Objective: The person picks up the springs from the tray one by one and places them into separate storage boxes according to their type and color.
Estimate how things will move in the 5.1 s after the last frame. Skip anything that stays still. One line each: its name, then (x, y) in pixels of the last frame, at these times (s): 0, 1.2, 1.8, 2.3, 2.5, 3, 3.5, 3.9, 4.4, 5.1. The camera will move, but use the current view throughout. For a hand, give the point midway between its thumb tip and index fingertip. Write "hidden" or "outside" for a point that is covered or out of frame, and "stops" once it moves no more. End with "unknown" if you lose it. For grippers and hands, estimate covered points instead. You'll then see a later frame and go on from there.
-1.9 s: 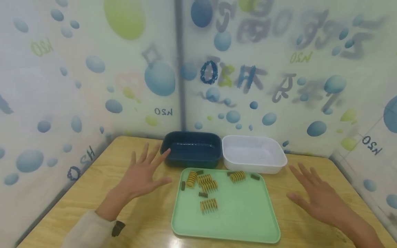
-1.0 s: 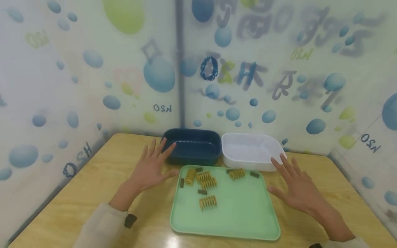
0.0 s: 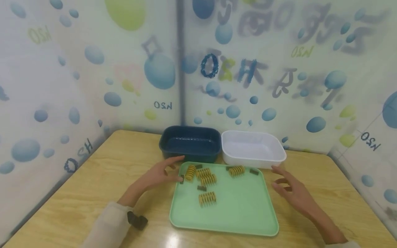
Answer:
dark blue storage box: (190, 144) (194, 143) (201, 144) stops
white storage box: (253, 149) (253, 149) (263, 149) stops
left hand: (179, 167) (163, 144) (170, 144) stops
right hand: (269, 175) (244, 173) (235, 173) (238, 177) (240, 177) (235, 176) (236, 177) (236, 177) (237, 176) (237, 171)

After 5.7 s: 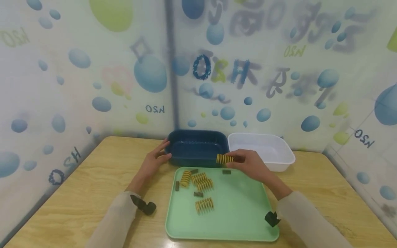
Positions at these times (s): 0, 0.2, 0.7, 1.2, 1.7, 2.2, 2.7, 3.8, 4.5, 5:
yellow coil spring: (225, 159) (219, 155) (208, 147) (200, 143) (196, 143) (192, 143) (190, 143) (191, 148) (192, 144) (192, 144)
right hand: (222, 161) (217, 157) (205, 150) (197, 145) (193, 144) (190, 144) (188, 145) (188, 150) (197, 142) (217, 157)

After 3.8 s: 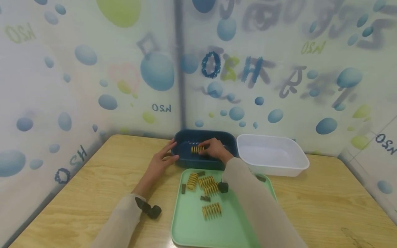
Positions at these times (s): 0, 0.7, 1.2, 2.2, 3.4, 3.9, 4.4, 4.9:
right hand: (195, 150) (204, 143) (226, 161) (226, 188) (212, 216) (212, 216) (212, 217) (212, 212)

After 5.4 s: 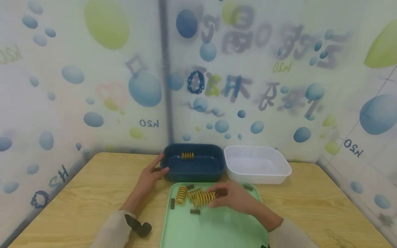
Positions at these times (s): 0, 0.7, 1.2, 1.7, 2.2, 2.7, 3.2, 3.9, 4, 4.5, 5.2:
yellow coil spring: (205, 198) (203, 183) (202, 173) (200, 166) (198, 161) (195, 161) (192, 161) (191, 164) (192, 164) (192, 164) (192, 161)
right hand: (203, 200) (202, 185) (200, 176) (198, 168) (195, 163) (193, 163) (190, 162) (189, 165) (190, 165) (191, 162) (206, 156)

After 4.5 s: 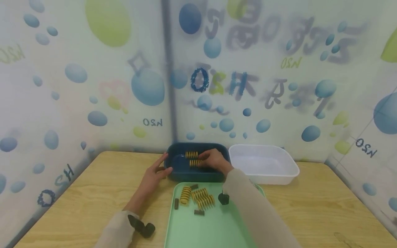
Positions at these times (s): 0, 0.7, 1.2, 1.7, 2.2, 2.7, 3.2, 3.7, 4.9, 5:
small dark spring: hidden (254, 188) (254, 188) (254, 188) (254, 187) (253, 190) (253, 196) stops
right hand: (195, 161) (211, 156) (247, 182) (251, 189) (251, 187) (250, 190) (249, 195) stops

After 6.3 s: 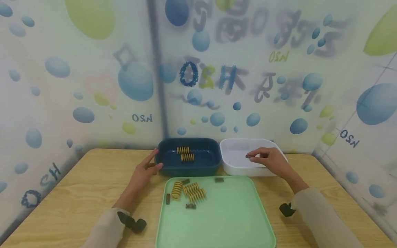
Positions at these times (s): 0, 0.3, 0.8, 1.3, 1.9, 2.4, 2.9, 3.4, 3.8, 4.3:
small dark spring: (249, 156) (245, 153) (242, 153) (239, 157) (240, 159) (238, 152) stops
right hand: (246, 158) (242, 155) (238, 154) (236, 159) (236, 159) (240, 149) (231, 156) (219, 172) (219, 177) (216, 180)

